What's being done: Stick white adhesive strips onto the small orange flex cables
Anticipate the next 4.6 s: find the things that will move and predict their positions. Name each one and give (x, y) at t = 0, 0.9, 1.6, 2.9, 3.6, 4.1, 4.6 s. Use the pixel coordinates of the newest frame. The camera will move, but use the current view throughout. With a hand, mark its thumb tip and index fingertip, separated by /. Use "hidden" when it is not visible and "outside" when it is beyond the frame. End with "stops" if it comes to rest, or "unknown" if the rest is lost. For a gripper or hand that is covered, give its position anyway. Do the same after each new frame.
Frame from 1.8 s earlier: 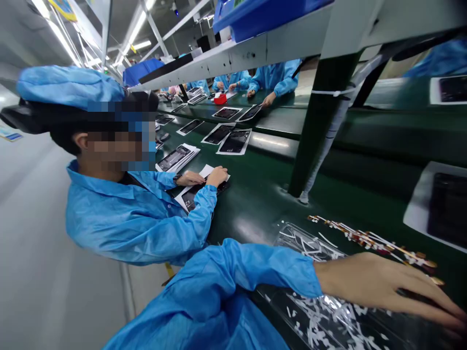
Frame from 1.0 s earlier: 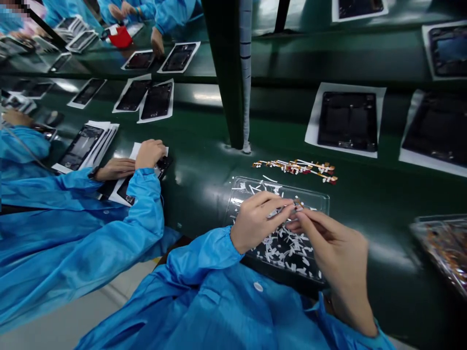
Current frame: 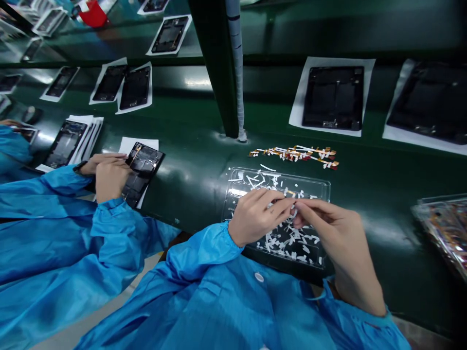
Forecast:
orange flex cable: (292, 196) (288, 204) (292, 209) (292, 205) (289, 194) (283, 195) (237, 175)
left hand: (291, 208)/(293, 202) (274, 207)/(283, 198) (291, 214)/(290, 208) (293, 209)/(294, 208) (283, 196)/(283, 201) (288, 200)/(287, 206) unknown
right hand: (297, 206)/(291, 206) (296, 210)/(291, 212) (293, 219)/(286, 210) (304, 213)/(302, 206) (291, 206)/(292, 213) (287, 202)/(285, 198) (304, 175)/(305, 174)

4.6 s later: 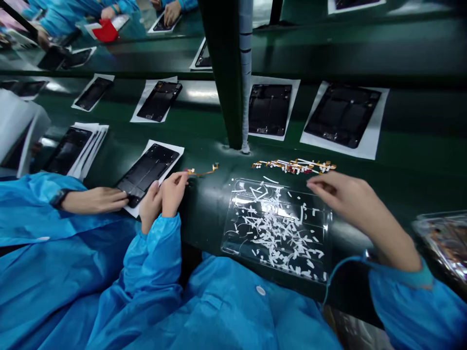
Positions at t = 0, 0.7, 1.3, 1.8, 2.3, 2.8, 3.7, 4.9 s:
orange flex cable: (200, 181) (132, 159) stops
orange flex cable: hidden (303, 170) (323, 180) (305, 208) (297, 211) (295, 210) (290, 213) (302, 222)
right hand: (307, 189)/(308, 188) (301, 172)/(303, 169) (327, 183)/(325, 181) (308, 215)/(306, 211) (304, 218)/(300, 214) (300, 217)/(298, 215) (309, 224)/(303, 225) (318, 229)/(311, 226)

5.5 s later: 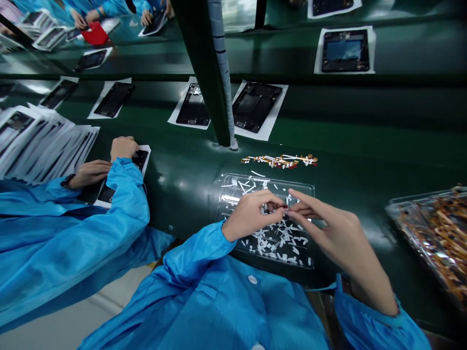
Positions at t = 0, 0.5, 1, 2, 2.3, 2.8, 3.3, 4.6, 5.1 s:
orange flex cable: (282, 206) (281, 205) (281, 202) (278, 195) (278, 195) (276, 198) (261, 201) hidden hidden
left hand: (285, 211)/(287, 210) (284, 209)/(281, 209) (280, 202)/(280, 200) (277, 201)/(282, 204) (278, 201)/(284, 205) (273, 202)/(278, 203) (251, 202)/(254, 207) unknown
right hand: (293, 216)/(287, 189) (292, 209)/(291, 210) (288, 208)/(288, 211) (284, 204)/(279, 200) (285, 202)/(280, 197) (284, 201)/(282, 203) (264, 208)/(260, 199) (280, 160)/(280, 155) (288, 152)/(287, 153)

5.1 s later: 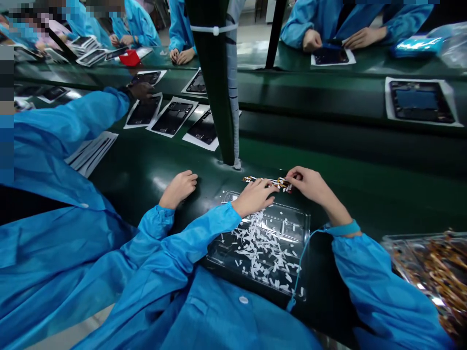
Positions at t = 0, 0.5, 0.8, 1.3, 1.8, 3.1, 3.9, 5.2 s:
orange flex cable: (283, 181) (291, 176) (286, 210) (277, 217) (276, 223) (272, 230) (276, 234) (292, 241)
left hand: (273, 198)/(278, 191) (278, 194)/(281, 185) (282, 203)/(288, 202) (273, 219)/(278, 216) (272, 223)/(274, 219) (265, 221)/(268, 223) (270, 232)/(273, 234) (285, 241)/(284, 233)
right hand: (287, 177)/(286, 178) (297, 179)/(296, 179) (287, 211)/(288, 210) (275, 225)/(276, 223) (279, 228)/(277, 227) (274, 236)/(273, 234) (277, 239)/(274, 240) (303, 246)/(299, 214)

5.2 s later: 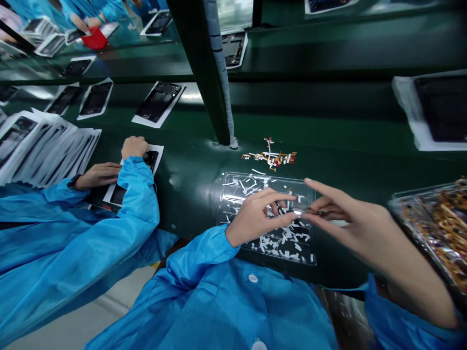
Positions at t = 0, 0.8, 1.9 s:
orange flex cable: (301, 213) (289, 202) (285, 193)
left hand: (293, 214)/(291, 206) (289, 208)/(288, 207) (285, 202)/(288, 204)
right hand: (313, 216)/(306, 184) (298, 207)/(297, 208) (290, 205)/(286, 201)

